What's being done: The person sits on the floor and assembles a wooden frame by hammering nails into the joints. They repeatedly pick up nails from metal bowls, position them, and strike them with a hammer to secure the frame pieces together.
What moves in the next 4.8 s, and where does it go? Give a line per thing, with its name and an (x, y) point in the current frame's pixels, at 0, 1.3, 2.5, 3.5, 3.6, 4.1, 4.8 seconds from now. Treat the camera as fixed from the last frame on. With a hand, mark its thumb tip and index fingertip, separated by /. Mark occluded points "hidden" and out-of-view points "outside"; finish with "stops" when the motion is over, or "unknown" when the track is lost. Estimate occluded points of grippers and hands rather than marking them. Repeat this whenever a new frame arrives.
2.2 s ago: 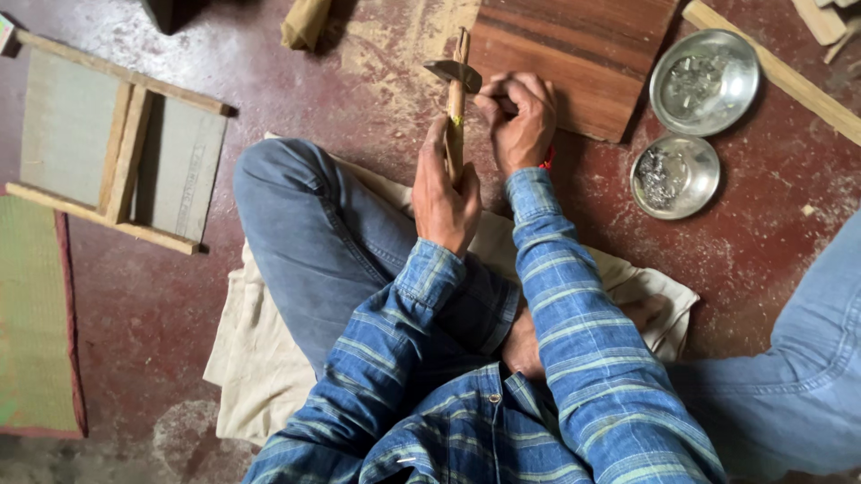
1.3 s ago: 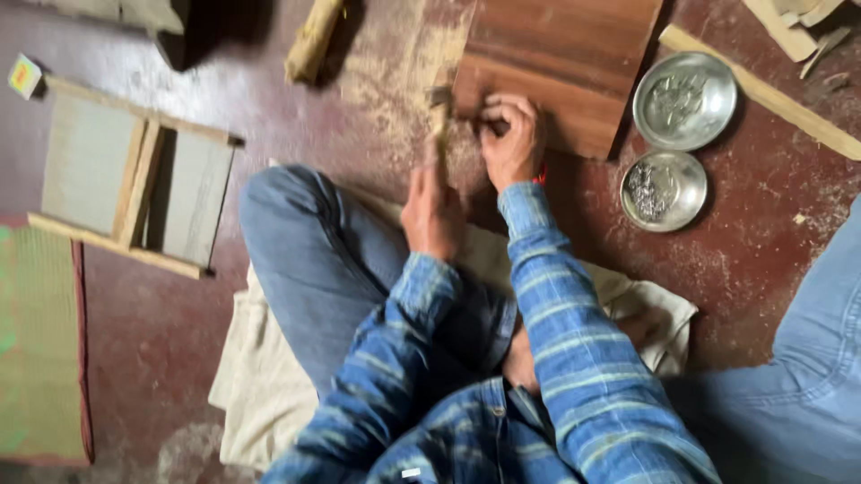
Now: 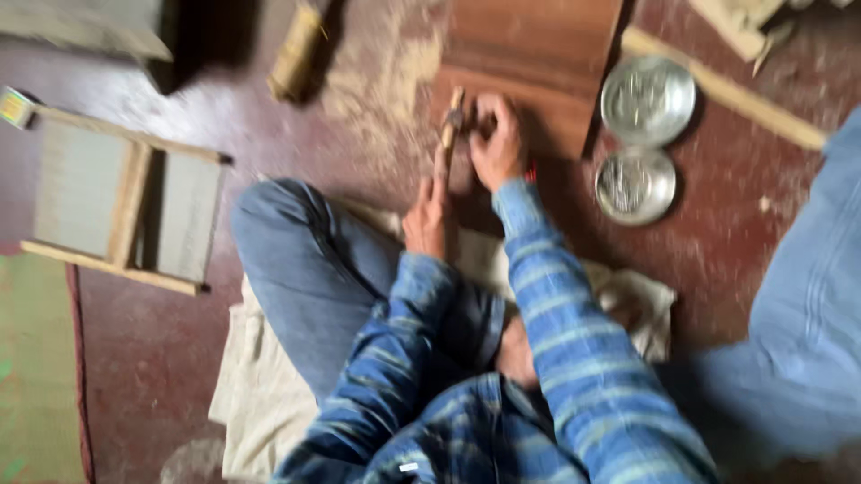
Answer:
small hammer with wooden handle: (448, 140) (448, 157) (420, 139) (533, 139) (551, 142) (557, 144) (564, 141)
left hand: (439, 192)/(432, 152) (453, 207)/(432, 167) (443, 188)/(410, 149) (511, 201)/(503, 156) (523, 208)/(522, 160) (526, 204)/(534, 156) (525, 211)/(535, 164)
right hand: (473, 132)/(479, 110) (634, 194)/(645, 198) (575, 148)/(583, 148) (556, 147)/(563, 151) (555, 147)/(565, 150) (556, 150)/(568, 147) (560, 152)/(567, 151)

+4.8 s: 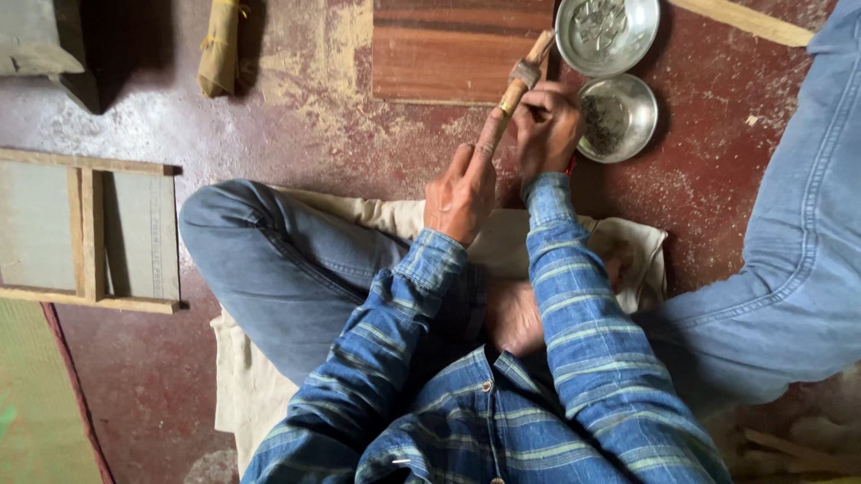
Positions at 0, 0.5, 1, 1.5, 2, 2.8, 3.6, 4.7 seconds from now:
small hammer with wooden handle: (514, 94) (485, 116) (498, 109) (533, 77) (516, 86) (509, 87) (507, 110) (379, 127)
left hand: (489, 174)/(487, 123) (476, 176)/(475, 132) (478, 178)/(476, 129) (501, 159)/(503, 111) (492, 164)/(488, 119) (489, 169)/(493, 137) (480, 173)/(487, 141) (408, 182)/(368, 140)
right hand: (520, 109)/(527, 106) (523, 113)/(533, 109) (535, 110)/(538, 101) (537, 121)/(534, 113) (533, 117)/(535, 109) (532, 122)/(532, 114) (541, 116)/(539, 107) (627, 128)/(629, 130)

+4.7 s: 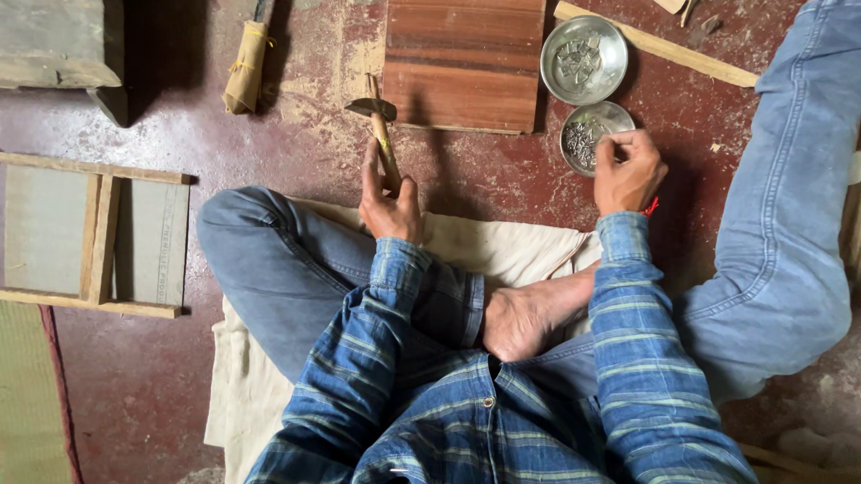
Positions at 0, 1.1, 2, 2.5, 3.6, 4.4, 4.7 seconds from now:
small hammer with wooden handle: (379, 130) (390, 127) (387, 122) (413, 111) (445, 125) (453, 132) (443, 130)
left hand: (404, 183)/(369, 142) (411, 179)/(378, 137) (410, 176)/(375, 134) (423, 172)/(397, 127) (438, 182)/(430, 137) (440, 194)/(437, 146) (442, 192)/(434, 149)
right hand: (604, 138)/(606, 140) (473, 120)/(484, 121) (453, 114)/(463, 113) (453, 120)/(464, 118) (459, 128)/(467, 124) (465, 132)/(471, 129) (469, 132)/(476, 128)

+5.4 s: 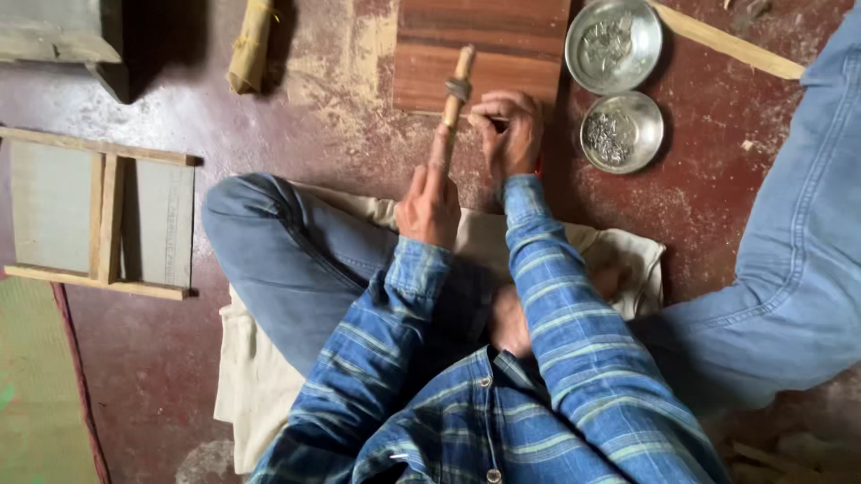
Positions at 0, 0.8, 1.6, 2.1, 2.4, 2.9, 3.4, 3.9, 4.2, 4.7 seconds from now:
small hammer with wooden handle: (452, 110) (474, 85) (465, 91) (427, 115) (421, 116) (373, 51) outside (635, 72) (642, 46) (634, 72)
wooden frame with reddish-brown panel: (480, 48) (480, 48) (480, 48) (480, 48) (480, 48) (483, 40) (470, 106) (496, 79) (496, 67) (513, 80)
left hand: (445, 193)/(441, 155) (456, 169)/(456, 137) (449, 181)/(451, 145) (433, 174)/(413, 125) (431, 171)/(404, 129) (391, 99)/(368, 68) (317, 16)/outside (539, 180)/(564, 105) (525, 182)/(577, 99) (521, 182)/(587, 100)
right hand: (482, 127)/(488, 124) (491, 124)/(491, 119) (497, 124)/(494, 118) (546, 150)/(566, 123) (539, 139)/(562, 101) (519, 147)/(542, 110) (569, 92)/(588, 58) (589, 70)/(599, 51) (589, 61)/(603, 42) (597, 51)/(612, 37)

